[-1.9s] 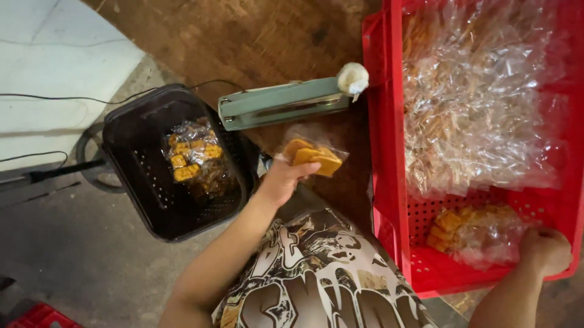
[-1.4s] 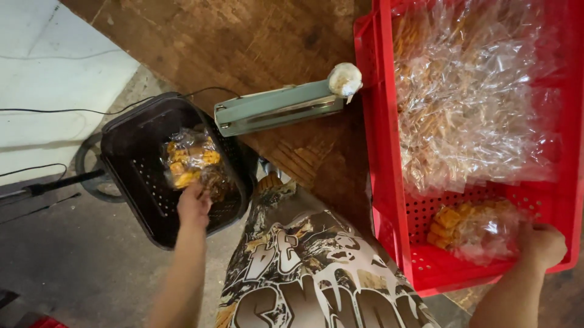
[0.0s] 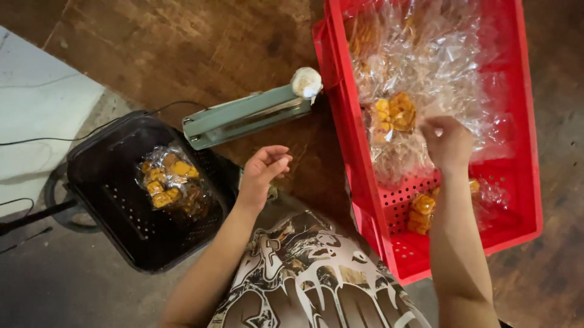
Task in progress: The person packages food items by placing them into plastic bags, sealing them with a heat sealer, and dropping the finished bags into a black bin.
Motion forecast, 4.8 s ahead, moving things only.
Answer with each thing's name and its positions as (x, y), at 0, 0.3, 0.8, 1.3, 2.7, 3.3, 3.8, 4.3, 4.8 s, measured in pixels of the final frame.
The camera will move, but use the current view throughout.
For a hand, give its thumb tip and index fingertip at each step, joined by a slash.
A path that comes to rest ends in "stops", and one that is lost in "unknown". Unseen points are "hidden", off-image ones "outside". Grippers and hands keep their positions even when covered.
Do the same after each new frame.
green heat sealer with lever: (249, 115) (249, 115) (249, 115) (249, 115) (219, 117) (251, 112) (247, 115) stops
clear bag of yellow snacks: (403, 114) (413, 140) (321, 157) (307, 142) (261, 129) (281, 120) (297, 146) (217, 172) (170, 175)
clear bag of yellow snacks: hidden hidden hidden hidden hidden hidden hidden (486, 205) (479, 193)
left hand: (284, 162)/(286, 151) (315, 164)/(319, 150) (327, 167)/(330, 154) (301, 148)/(301, 143) (254, 145)/(256, 146) (281, 128)/(277, 128) (291, 159)/(289, 153) (219, 186)/(219, 175) (211, 189)/(211, 184)
right hand: (422, 126)/(431, 118) (432, 133)/(433, 137) (349, 159)/(342, 132) (363, 114)/(363, 96) (253, 62)/(254, 44) (290, 64)/(295, 48) (472, 164)/(485, 158) (493, 207)/(518, 203) (516, 196)/(522, 197)

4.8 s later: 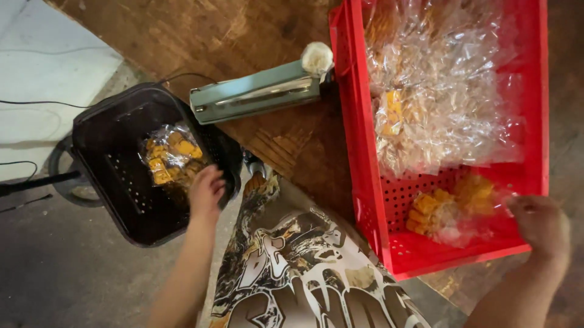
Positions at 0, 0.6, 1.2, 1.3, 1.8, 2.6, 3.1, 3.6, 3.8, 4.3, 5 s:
clear bag of yellow snacks: (477, 195) (472, 141) (454, 108) stops
clear bag of yellow snacks: hidden (441, 206) (446, 206) (446, 208) (480, 189) (424, 140) (332, 144) (293, 119) (278, 116) (278, 114) (273, 114)
left hand: (211, 173)/(212, 168) (270, 152)/(273, 144) (262, 152)/(266, 148) (269, 151)/(273, 146) (260, 155)/(264, 150) (304, 161)/(306, 142) (323, 144)/(333, 143) (288, 122)/(289, 121) (270, 122)/(272, 122) (271, 120)/(272, 119) (276, 120)/(274, 121)
right hand: (513, 201)/(519, 204) (538, 143)/(544, 140) (453, 216)/(461, 198) (446, 214)/(453, 196) (494, 201)/(488, 197) (443, 151)/(458, 145) (358, 118)/(358, 106) (354, 55)/(354, 44) (325, 51)/(319, 41) (302, 50)/(304, 33) (304, 53)/(302, 38)

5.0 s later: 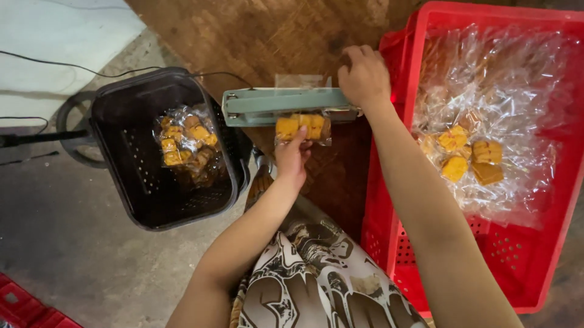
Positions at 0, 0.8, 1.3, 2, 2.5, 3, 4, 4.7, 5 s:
green heat sealer with lever: (290, 104) (298, 107) (298, 107) (298, 107) (298, 107) (298, 107) (290, 103) (293, 102) (300, 111)
clear bag of yellow snacks: (302, 123) (330, 157) (185, 153) (189, 142) stops
clear bag of yellow snacks: (475, 257) (475, 257) (485, 259) hidden (412, 195) (325, 128) (310, 113) (311, 115) (309, 126)
left hand: (303, 129)/(300, 129) (333, 164)/(327, 160) (186, 160)/(188, 161) (368, 236)/(388, 192) (365, 181)/(371, 167) (315, 129)/(309, 123) (301, 130)/(302, 129) (303, 124)/(302, 124) (309, 124)/(309, 125)
right hand: (345, 67)/(345, 51) (466, 245)/(484, 238) (468, 248)/(475, 238) (471, 241)/(461, 232) (414, 156)/(407, 155) (421, 104)/(426, 90) (336, 68)/(341, 45) (338, 65)/(344, 51) (363, 71)/(376, 51)

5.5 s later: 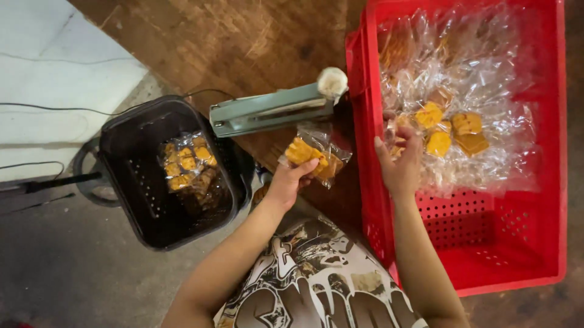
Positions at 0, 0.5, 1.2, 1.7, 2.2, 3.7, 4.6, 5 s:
clear bag of yellow snacks: (470, 133) (470, 133) (470, 133) (433, 124) (332, 152) (288, 135) (285, 130) (312, 144)
clear bag of yellow snacks: (316, 155) (231, 169) (183, 164) stops
left hand: (314, 162)/(312, 156) (229, 175)/(224, 167) (232, 173)/(234, 166) (310, 167)/(314, 146) (330, 149)/(335, 141) (279, 135)/(275, 137) (287, 131)/(275, 133) (312, 150)/(296, 144)
right hand: (378, 143)/(401, 130) (373, 137)/(392, 127) (507, 115)/(526, 111) (464, 118)/(464, 121) (352, 155)/(354, 124) (306, 76)/(307, 67) (302, 76)/(305, 66) (444, 99)/(444, 87)

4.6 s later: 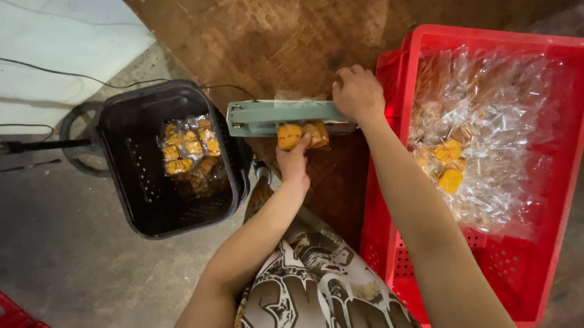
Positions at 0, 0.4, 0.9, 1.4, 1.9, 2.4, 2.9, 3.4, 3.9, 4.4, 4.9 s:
clear bag of yellow snacks: (302, 132) (326, 150) (211, 155) (191, 150) stops
clear bag of yellow snacks: (447, 151) (447, 151) (447, 151) (453, 152) (465, 153) (371, 179) (348, 158) (305, 134) (305, 135) (305, 135) (312, 135)
left hand: (308, 136)/(294, 134) (328, 158)/(312, 149) (229, 166)/(208, 151) (235, 169)/(225, 161) (297, 176)/(294, 155) (353, 169)/(350, 166) (334, 156)/(329, 153) (295, 139)/(290, 141) (298, 143)/(297, 140) (300, 141)/(298, 143) (313, 143)/(311, 141)
right hand: (335, 84)/(339, 74) (481, 140)/(483, 129) (512, 217)/(514, 212) (426, 160)/(458, 140) (467, 144)/(473, 143) (410, 175)/(410, 179) (421, 147)/(424, 149) (359, 88)/(356, 78) (341, 80)/(346, 67) (341, 83)/(345, 73) (378, 113)/(387, 94)

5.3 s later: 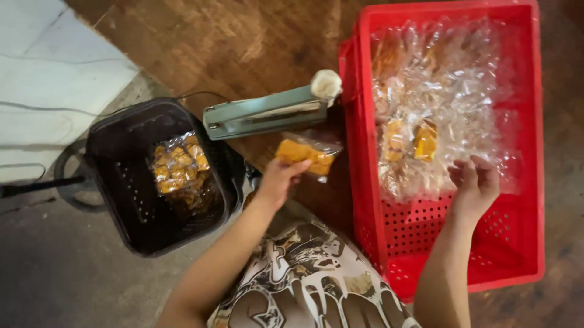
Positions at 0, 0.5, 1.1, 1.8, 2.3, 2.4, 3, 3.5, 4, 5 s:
clear bag of yellow snacks: (425, 143) (425, 143) (415, 140) (324, 161) (295, 128) (288, 126) (281, 125) (281, 129) (280, 126) (259, 166)
clear bag of yellow snacks: (308, 155) (178, 161) stops
left hand: (307, 163)/(306, 158) (195, 176)/(194, 176) (282, 168)/(287, 156) (319, 162)/(314, 155) (286, 129)/(281, 127) (278, 128)/(274, 127) (277, 133)/(271, 131) (275, 136)/(273, 135) (279, 135)/(275, 134) (254, 180)/(252, 167)
right hand: (469, 164)/(473, 158) (466, 157)/(478, 148) (453, 145)/(444, 133) (386, 139)/(385, 140) (317, 86)/(320, 70) (300, 82)/(301, 72) (302, 74)/(303, 65) (295, 77)/(300, 66) (296, 77)/(300, 68) (453, 169)/(452, 164)

